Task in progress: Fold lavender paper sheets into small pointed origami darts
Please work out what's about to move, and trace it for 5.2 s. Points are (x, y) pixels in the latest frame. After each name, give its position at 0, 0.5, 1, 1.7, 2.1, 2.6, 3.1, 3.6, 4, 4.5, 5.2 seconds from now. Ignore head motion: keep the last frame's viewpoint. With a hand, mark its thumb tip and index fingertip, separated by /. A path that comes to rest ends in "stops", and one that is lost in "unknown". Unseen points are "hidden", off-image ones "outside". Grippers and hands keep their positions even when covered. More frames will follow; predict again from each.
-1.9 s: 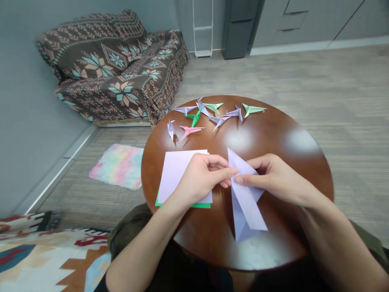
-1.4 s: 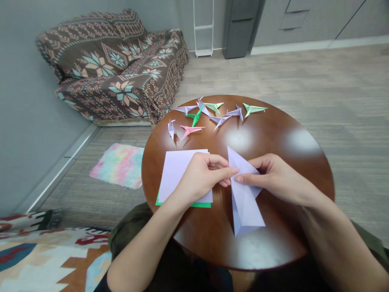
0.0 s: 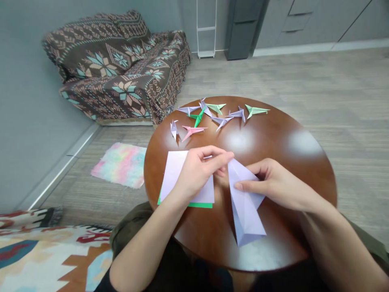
partly folded lavender paper: (245, 200) (244, 201) (243, 205) (243, 206) (245, 211) (240, 212) (240, 202) (241, 195) (237, 193) (234, 196) (234, 199)
left hand: (237, 157)/(231, 161) (245, 165)/(233, 170) (242, 162)/(228, 170) (245, 162)/(232, 170) (247, 165)/(237, 167) (246, 167)/(234, 169) (257, 178)/(240, 174) (249, 186)/(243, 184) (243, 191)/(238, 184) (239, 189)/(234, 188) (241, 194)/(233, 188)
right hand: (234, 192)/(240, 195) (232, 185)/(233, 189) (230, 187)/(239, 195) (230, 184)/(231, 188) (231, 178)/(234, 185) (230, 180)/(234, 187) (239, 171)/(244, 175) (244, 170)/(251, 175) (241, 183)/(246, 187) (241, 184)/(243, 187) (239, 190)/(243, 193)

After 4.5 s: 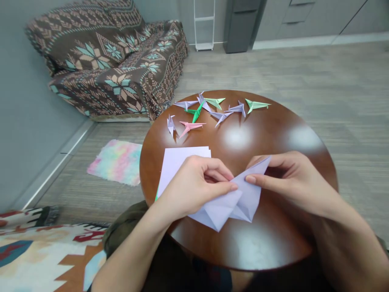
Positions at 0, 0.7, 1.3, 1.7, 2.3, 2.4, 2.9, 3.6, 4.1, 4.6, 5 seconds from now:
partly folded lavender paper: (236, 196) (235, 199) (235, 198) (234, 200) (234, 212) (234, 212) (235, 196) (240, 196) (240, 201) (240, 196) (240, 185)
left hand: (241, 189)/(235, 188) (243, 194)/(234, 188) (244, 201)/(237, 189) (243, 197)/(234, 183) (236, 208)/(236, 203) (236, 211)/(235, 205) (247, 193)/(236, 190) (252, 188)/(236, 190) (253, 192)/(228, 192) (254, 184)/(238, 188) (250, 167)/(235, 178)
right hand: (244, 183)/(245, 186) (241, 190)/(245, 193) (243, 194)/(245, 199) (242, 195)/(245, 198) (247, 187)/(245, 189) (247, 186)/(246, 188) (239, 184)/(238, 183) (242, 173)/(254, 176) (245, 167)/(255, 168) (245, 165)/(256, 171) (240, 171)/(245, 171)

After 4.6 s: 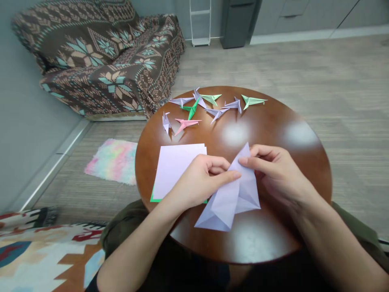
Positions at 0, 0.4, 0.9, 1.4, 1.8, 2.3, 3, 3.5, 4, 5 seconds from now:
partly folded lavender paper: (233, 192) (233, 181) (229, 187) (230, 194) (227, 187) (228, 190) (227, 193) (229, 201) (233, 190) (250, 204)
left hand: (246, 180)/(231, 185) (242, 163)/(228, 175) (240, 162)/(233, 165) (231, 152)/(227, 155) (236, 157)/(229, 163) (237, 160)/(228, 164) (238, 160)/(229, 164) (227, 150)/(221, 155) (237, 165)/(228, 168) (227, 177)/(228, 177)
right hand: (238, 162)/(249, 167) (234, 168)/(239, 168) (227, 175)/(233, 180) (225, 181)/(235, 186) (224, 178)/(222, 175) (225, 180)/(217, 177) (224, 181)/(215, 180) (222, 188)/(225, 194) (229, 179)/(226, 180) (232, 179)/(237, 187)

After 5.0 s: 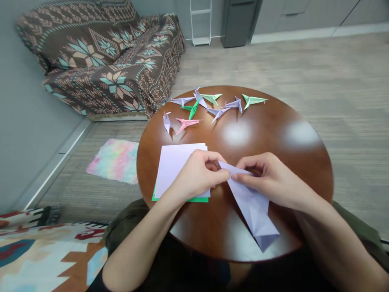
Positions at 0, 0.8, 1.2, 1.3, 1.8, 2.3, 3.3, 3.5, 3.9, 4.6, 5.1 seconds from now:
partly folded lavender paper: (251, 203) (259, 206) (256, 206) (257, 208) (246, 202) (240, 196) (230, 195) (229, 195) (233, 178) (235, 161) (229, 159)
left hand: (228, 176)/(228, 176) (209, 164)/(209, 167) (241, 180)/(230, 180) (243, 179)/(230, 181) (236, 172)/(223, 173) (229, 167)/(215, 167) (235, 178)/(223, 185) (233, 177)/(222, 185) (224, 152)/(215, 162) (230, 154)/(216, 156) (209, 140)/(227, 133)
right hand: (233, 178)/(238, 186) (239, 185)/(244, 192) (233, 178)/(236, 184) (233, 177)/(236, 183) (241, 184)/(244, 187) (241, 187)/(244, 191) (237, 189)/(239, 195) (236, 187)/(235, 192) (237, 168)/(240, 175) (248, 161)/(249, 159) (230, 180)/(213, 174)

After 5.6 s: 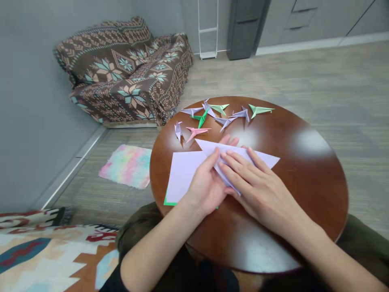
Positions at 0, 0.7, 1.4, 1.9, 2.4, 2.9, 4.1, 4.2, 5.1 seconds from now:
partly folded lavender paper: (234, 162) (237, 169) (254, 169) (259, 174) (260, 180) (266, 183) (270, 184) (272, 185) (271, 174)
left hand: (222, 148)/(229, 138) (236, 156)/(233, 150) (231, 151)/(226, 152) (235, 160)/(215, 159) (244, 166)/(228, 159) (241, 177)/(237, 167) (245, 179)/(243, 180) (245, 178)/(242, 180) (248, 174)/(237, 164)
right hand: (228, 185)/(219, 168) (252, 163)/(253, 168) (267, 166)/(279, 176) (270, 167)/(289, 176) (257, 183)/(262, 190) (265, 188)/(265, 188) (256, 185)/(261, 192) (261, 186)/(265, 194) (275, 174)/(281, 184)

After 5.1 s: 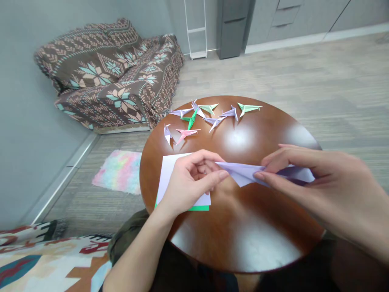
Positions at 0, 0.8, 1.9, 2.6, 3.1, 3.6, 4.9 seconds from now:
partly folded lavender paper: (255, 174) (248, 180) (248, 178) (248, 177) (250, 174) (250, 176) (251, 181)
left hand: (231, 176)/(223, 166) (244, 179)/(233, 174) (238, 176)/(231, 173) (229, 167)/(226, 168) (211, 154)/(209, 159) (240, 171)/(229, 175) (242, 177)/(229, 190)
right hand: (258, 174)/(266, 183) (250, 180)/(261, 187) (248, 174)/(257, 169) (246, 172)/(258, 168) (249, 172)/(261, 169) (248, 172)/(257, 171) (245, 173)/(253, 175)

